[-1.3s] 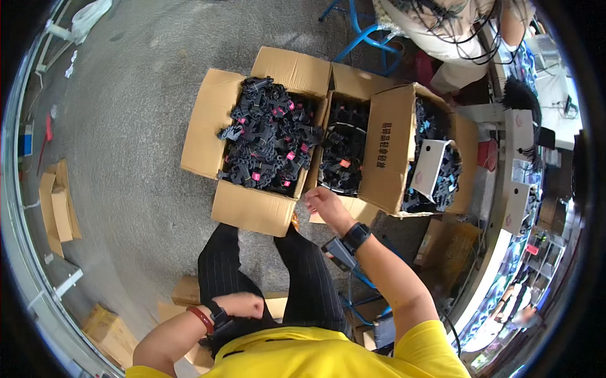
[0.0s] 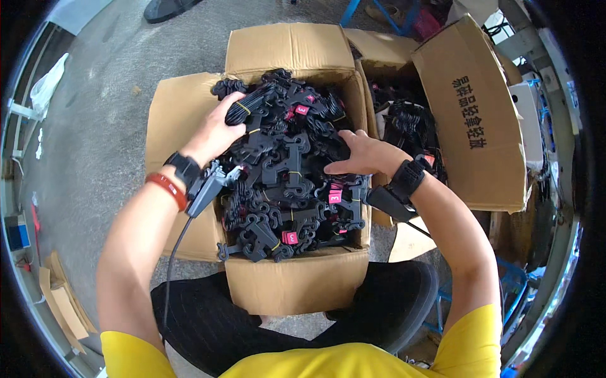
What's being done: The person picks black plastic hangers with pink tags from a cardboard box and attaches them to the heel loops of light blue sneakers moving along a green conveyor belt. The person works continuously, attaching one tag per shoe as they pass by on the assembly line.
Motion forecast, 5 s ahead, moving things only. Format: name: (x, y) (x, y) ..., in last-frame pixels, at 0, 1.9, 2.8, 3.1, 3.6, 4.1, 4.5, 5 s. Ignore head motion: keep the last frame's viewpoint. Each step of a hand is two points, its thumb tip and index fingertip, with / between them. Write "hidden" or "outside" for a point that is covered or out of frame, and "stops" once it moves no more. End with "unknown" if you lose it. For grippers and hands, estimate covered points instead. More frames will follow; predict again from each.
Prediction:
large bunch of black hangers: (260, 146) (238, 175) (248, 194) (246, 179) (243, 184) (247, 183) (234, 211) (146, 244)
small bunch of black hangers: (343, 194) (355, 196) (340, 206) (335, 212) (322, 210) (316, 213) (293, 235) (236, 340)
left hand: (242, 127)/(244, 97) (224, 178)/(224, 150) (251, 218)/(244, 188) (255, 203)/(249, 187) (250, 206)/(244, 191) (251, 213)/(248, 194) (233, 234)/(232, 204) (158, 268)/(180, 251)
right hand: (328, 171)/(349, 134) (361, 204)/(369, 181) (341, 214)/(353, 198) (339, 216)/(343, 202) (334, 218)/(325, 202) (327, 218)/(314, 198) (300, 242)/(283, 209) (257, 365)/(235, 281)

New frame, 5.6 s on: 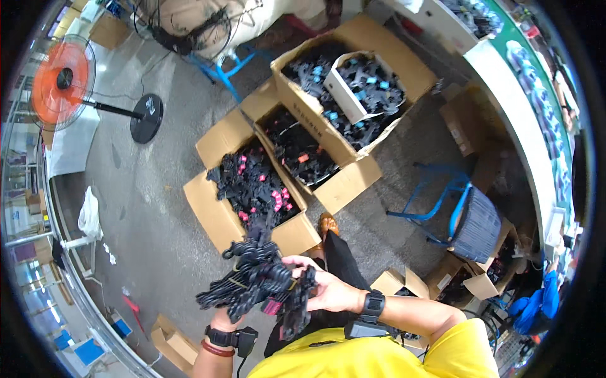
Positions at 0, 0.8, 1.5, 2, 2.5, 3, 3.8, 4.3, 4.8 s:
large bunch of black hangers: (248, 277) (454, 140) (482, 76) (478, 73) (477, 93) (482, 95) (476, 89) (469, 86) (475, 85)
small bunch of black hangers: (297, 302) (517, 195) (527, 102) (519, 100) (513, 117) (522, 129) stops
left hand: (251, 281)/(256, 266) (480, 157)/(497, 160) (510, 77)/(507, 78) (505, 67)/(502, 67) (510, 86)/(497, 76) (513, 88)/(504, 81) (508, 91)/(501, 88) (499, 85)/(487, 83) (503, 90)/(486, 86)
right hand: (296, 310)/(282, 276) (516, 195)/(508, 161) (527, 101)/(518, 94) (521, 102)/(511, 95) (523, 129)/(519, 125) (537, 139)/(537, 128) (523, 189)/(521, 191) (479, 229)/(476, 229) (484, 242)/(481, 242)

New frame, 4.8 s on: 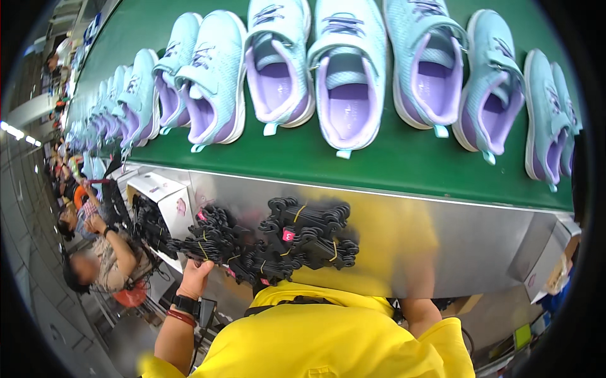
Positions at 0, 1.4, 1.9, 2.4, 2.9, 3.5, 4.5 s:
large bunch of black hangers: (214, 242) (224, 220) (296, 291) stops
small bunch of black hangers: (305, 234) (309, 224) (345, 253) (390, 286) stops
bundle of black hangers with pink tags: (329, 246) (333, 238) (360, 296) (400, 309) (422, 307) (426, 304) (453, 318)
left hand: (211, 261)/(212, 247) (210, 239)/(184, 223) (297, 305)/(289, 325) (390, 328)/(409, 302) (398, 323)/(433, 306) (419, 314)/(418, 296) (445, 347)/(463, 313)
right hand: (409, 265)/(411, 261) (350, 249)/(355, 230) (382, 299)/(370, 279) (418, 325)/(431, 316) (421, 316)/(444, 303) (459, 317)/(455, 305) (476, 296)/(465, 295)

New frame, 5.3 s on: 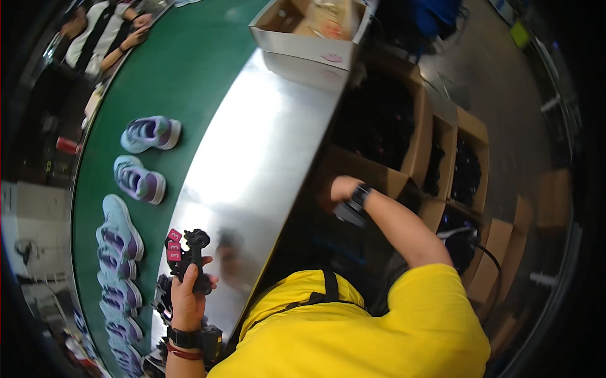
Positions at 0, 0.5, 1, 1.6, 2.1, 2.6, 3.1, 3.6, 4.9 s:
bundle of black hangers with pink tags: (188, 257) (219, 227) (217, 212) (173, 228) stops
black hanger with pink tag: hidden hidden hidden (131, 248) (121, 341) (132, 349) (122, 341) (125, 343) hidden
light blue sneaker: (116, 320) (116, 320) (116, 320) (115, 313) (117, 318) (117, 324) (116, 333) (119, 335) hidden
light blue sneaker: (120, 314) (120, 314) (120, 314) (120, 314) (120, 314) (120, 314) (120, 314) (108, 319) hidden
left hand: (191, 265)/(197, 255) (243, 261)/(193, 239) (123, 319)/(119, 313) (129, 338)/(127, 331) (133, 334)/(132, 331) (134, 337)/(134, 335) (130, 343)/(128, 336) (137, 348)/(137, 341) (137, 329)/(132, 323)
right hand: (326, 206)/(323, 205) (224, 216)/(217, 217) (224, 201)/(225, 189) (144, 214)/(155, 219) (125, 332)/(130, 333) (136, 344)/(142, 346) (129, 322)/(133, 321) (132, 331)/(125, 325) (249, 175)/(235, 162)

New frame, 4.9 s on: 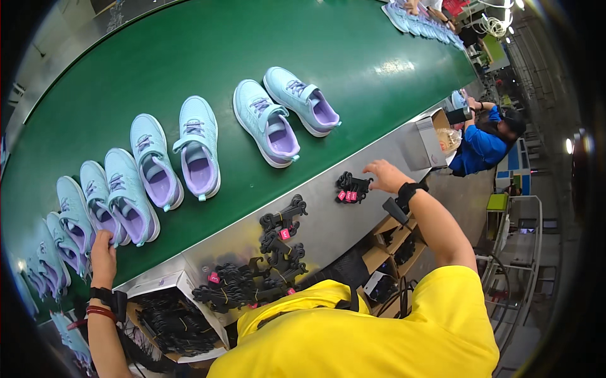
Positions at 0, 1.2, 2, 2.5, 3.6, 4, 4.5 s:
bundle of black hangers with pink tags: (352, 188) (352, 188) (352, 188) hidden hidden hidden (375, 172)
light blue sneaker: (76, 214) (96, 214) (99, 216) stops
light blue sneaker: (100, 200) (100, 200) (100, 200) (100, 200) (111, 183) (118, 180) (115, 193)
light blue sneaker: (131, 196) (131, 196) (131, 196) (131, 196) (131, 196) (131, 196) (142, 157)
left hand: (110, 248)/(109, 237) (130, 247)/(127, 245) (127, 248)/(124, 247) (131, 261)/(128, 239) (127, 264)/(124, 243) (149, 237)/(150, 218) (173, 207)/(169, 191)
right hand: (371, 186)/(367, 173) (143, 250)/(153, 252) (142, 254)/(148, 258) (131, 243)/(141, 251) (142, 218)/(134, 218) (292, 122)/(294, 119) (388, 178)/(386, 166)

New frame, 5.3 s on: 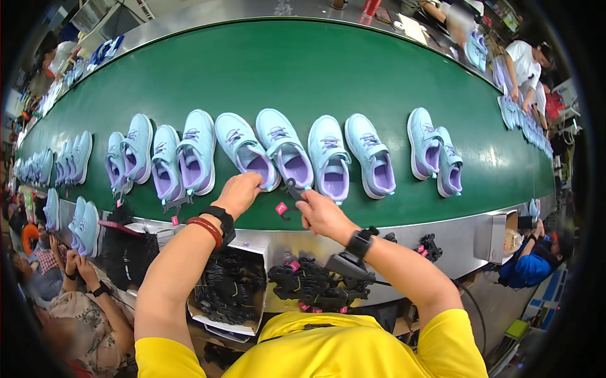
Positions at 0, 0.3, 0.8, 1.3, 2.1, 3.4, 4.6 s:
black hanger with pink tag: (290, 198) (271, 210) (262, 195) (265, 197) (262, 199) (248, 203) (248, 203)
black hanger with pink tag: hidden hidden hidden hidden hidden (362, 220) (336, 202)
light blue sneaker: (244, 149) (241, 150) (241, 148) (237, 155) (231, 149) stops
light blue sneaker: (284, 148) (284, 148) (280, 149) (276, 147) (277, 144) (266, 151) (266, 151)
light blue sneaker: (329, 158) (329, 158) (329, 158) (329, 158) (329, 158) (319, 163) (315, 160)
light blue sneaker: (369, 156) (369, 156) (369, 156) (369, 156) (369, 156) (369, 156) (342, 152)
left hand: (258, 190)/(258, 184) (257, 191)/(255, 189) (252, 198)/(270, 181) (241, 204)/(250, 199) (237, 204)/(253, 190) (311, 204)/(315, 197) (310, 211)/(323, 199)
right hand: (301, 205)/(304, 206) (279, 209)/(284, 215) (292, 174)/(290, 174) (288, 195)/(290, 187) (290, 184)/(281, 171) (373, 220)/(373, 224) (356, 200)/(357, 190)

